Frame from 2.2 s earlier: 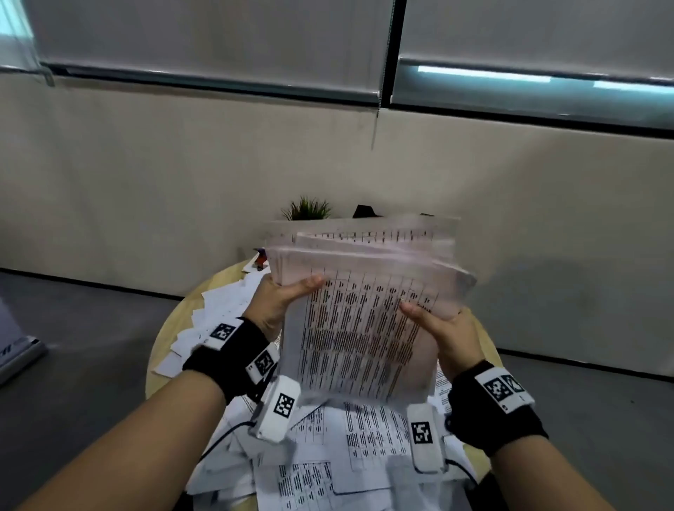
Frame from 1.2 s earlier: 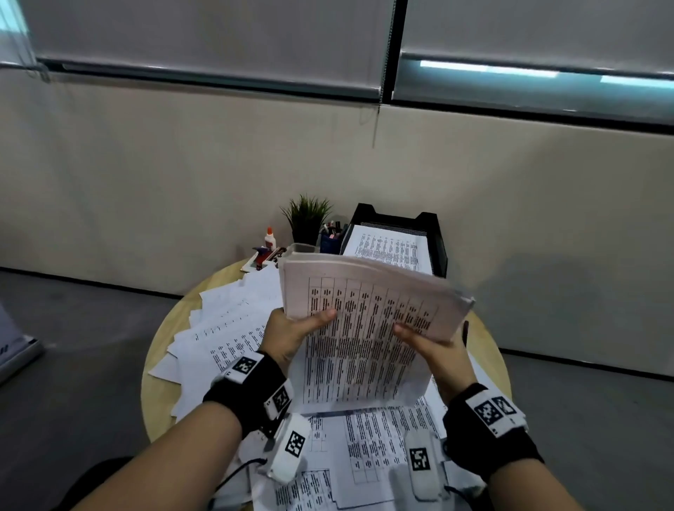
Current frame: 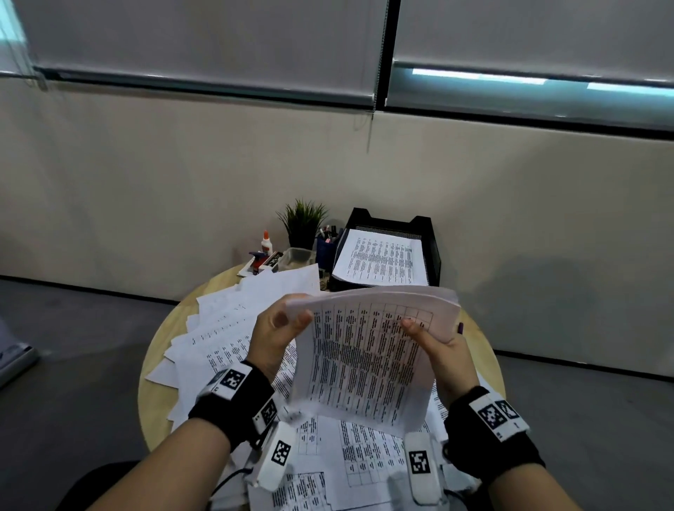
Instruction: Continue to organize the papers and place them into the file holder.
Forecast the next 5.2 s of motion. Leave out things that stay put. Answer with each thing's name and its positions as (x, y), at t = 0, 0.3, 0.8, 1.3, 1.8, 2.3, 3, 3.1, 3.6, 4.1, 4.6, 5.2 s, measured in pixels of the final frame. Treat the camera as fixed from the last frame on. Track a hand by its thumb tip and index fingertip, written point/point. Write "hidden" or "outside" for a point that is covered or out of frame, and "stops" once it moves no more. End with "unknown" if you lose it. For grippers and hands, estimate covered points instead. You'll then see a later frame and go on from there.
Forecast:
stack of printed papers: (369, 356) (368, 358) (363, 357) (365, 331) (372, 280) (385, 240) (381, 256) stops
gathered stack of printed papers: hidden hidden hidden hidden hidden (378, 406) (378, 406) (378, 406) (378, 406) (373, 410) (399, 400) (398, 398)
left hand: (317, 313)/(315, 302) (326, 346)/(324, 329) (331, 352)/(322, 340) (333, 366)/(323, 357) (330, 324)/(333, 315) (344, 258)/(340, 237) (347, 273)/(339, 263) (339, 282)/(331, 268) (305, 412)/(297, 385) (289, 430)/(276, 400) (263, 396)/(270, 379) (320, 469)/(320, 446)
right hand: (402, 325)/(399, 322) (411, 317)/(406, 317) (426, 291)/(417, 301) (396, 345)/(397, 340) (410, 338)/(408, 303) (425, 268)/(433, 243) (409, 284)/(412, 271) (406, 292)/(410, 278) (410, 404)/(418, 388) (418, 444)/(427, 433) (459, 414)/(453, 413) (448, 427)/(442, 423)

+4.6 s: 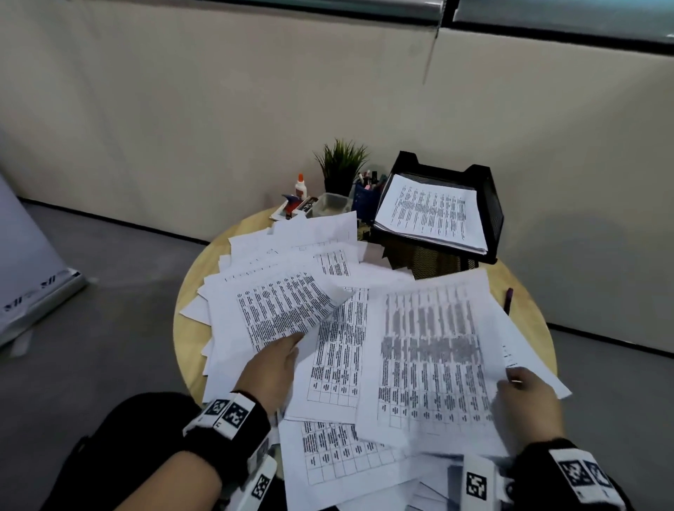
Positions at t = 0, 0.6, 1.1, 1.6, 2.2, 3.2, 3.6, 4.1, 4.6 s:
gathered stack of printed papers: (432, 360) (431, 358) (394, 368) (375, 367) (295, 294) (333, 322) (328, 320) (278, 288) (316, 301)
bunch of printed sheets: hidden hidden hidden hidden (411, 335) (514, 312) (476, 316) (460, 358) (488, 289)
left hand: (296, 344)/(303, 327) (355, 424)/(354, 400) (299, 358)/(289, 351) (317, 382)/(315, 367) (253, 332)/(248, 328) (283, 359)/(281, 357) (278, 356)/(275, 344) (242, 332)/(238, 325) (272, 344)/(269, 336)
right hand: (507, 385)/(500, 384) (492, 397)/(486, 392) (422, 412)/(451, 389) (422, 406)/(421, 379) (435, 402)/(450, 394) (653, 349)/(639, 351) (591, 368)/(583, 357) (539, 382)/(541, 375) (610, 344)/(599, 339)

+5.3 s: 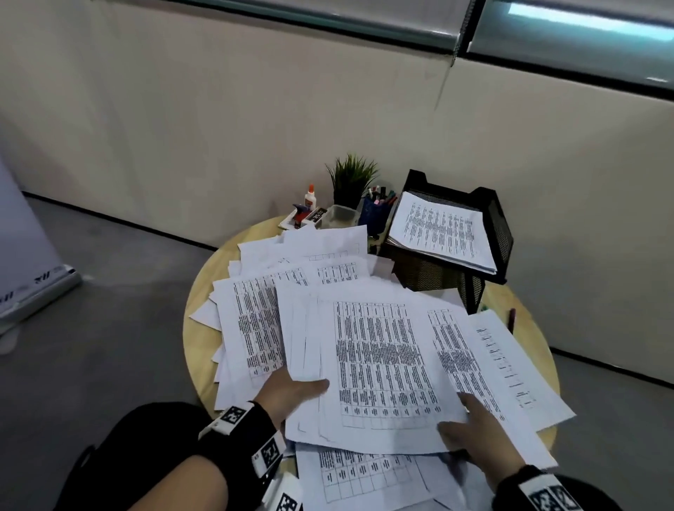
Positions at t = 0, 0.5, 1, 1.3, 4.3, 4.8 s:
gathered stack of printed papers: (374, 360) (393, 360) hidden hidden hidden hidden
left hand: (329, 386)/(322, 369) (347, 380)/(343, 356) unknown
right hand: (438, 431)/(441, 409) (436, 407)/(426, 400) unknown

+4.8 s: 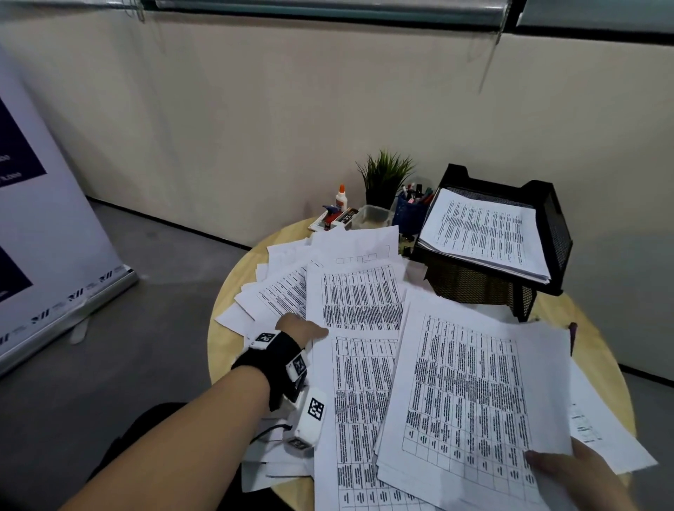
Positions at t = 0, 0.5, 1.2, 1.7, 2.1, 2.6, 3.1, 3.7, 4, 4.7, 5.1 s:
gathered stack of printed papers: hidden hidden (457, 405) (474, 408) (440, 406) (433, 426) (453, 439) (440, 402) (430, 381) (461, 351) (458, 350)
bunch of printed sheets: hidden hidden (302, 192) (368, 270) (368, 265) (307, 257) (380, 367) hidden hidden hidden hidden

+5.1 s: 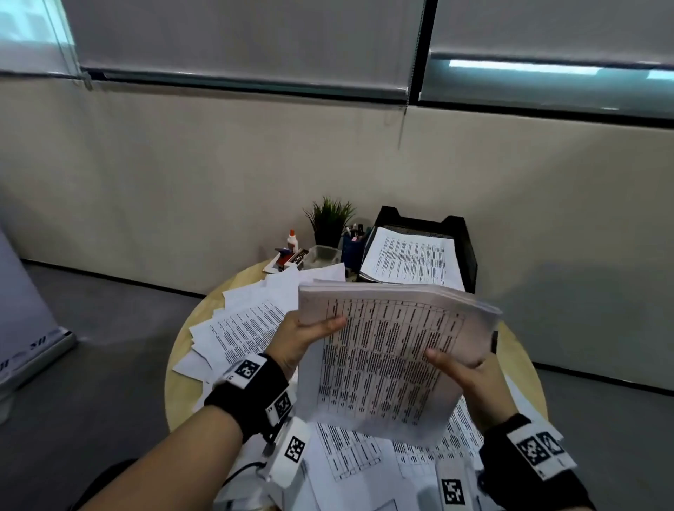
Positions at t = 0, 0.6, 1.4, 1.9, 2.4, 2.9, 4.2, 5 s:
gathered stack of printed papers: (388, 358) (388, 346) hidden hidden hidden (390, 416) (366, 317) (367, 334)
bunch of printed sheets: (242, 330) (242, 330) hidden hidden hidden (338, 412) hidden hidden
left hand: (353, 321)/(350, 310) (354, 373)/(340, 363) unknown
right hand: (423, 355)/(425, 332) (405, 390)/(409, 378) unknown

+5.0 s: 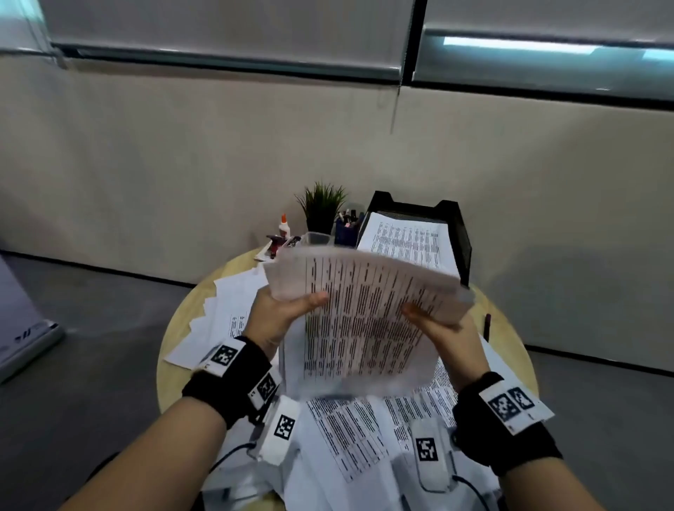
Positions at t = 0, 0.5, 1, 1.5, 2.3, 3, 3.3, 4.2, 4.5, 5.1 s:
gathered stack of printed papers: (363, 319) (367, 323) (371, 331) (371, 333) (372, 311) (390, 295) (400, 264) (408, 238) (407, 238) (410, 244)
left hand: (325, 296)/(320, 276) (327, 280)/(324, 270) (338, 294)/(332, 281) (348, 315)/(334, 293) (346, 321)/(327, 308) (340, 341)/(339, 322) (344, 298)/(348, 277) (367, 249)/(364, 240) (363, 254)/(357, 261) (340, 351)/(327, 330)
right hand: (401, 312)/(408, 291) (409, 297)/(407, 287) (404, 316)/(408, 301) (442, 279)/(430, 288) (399, 332)/(403, 317) (406, 341)/(417, 345) (433, 307)/(435, 284) (449, 263)/(452, 243) (440, 265)/(449, 265) (426, 353)/(442, 334)

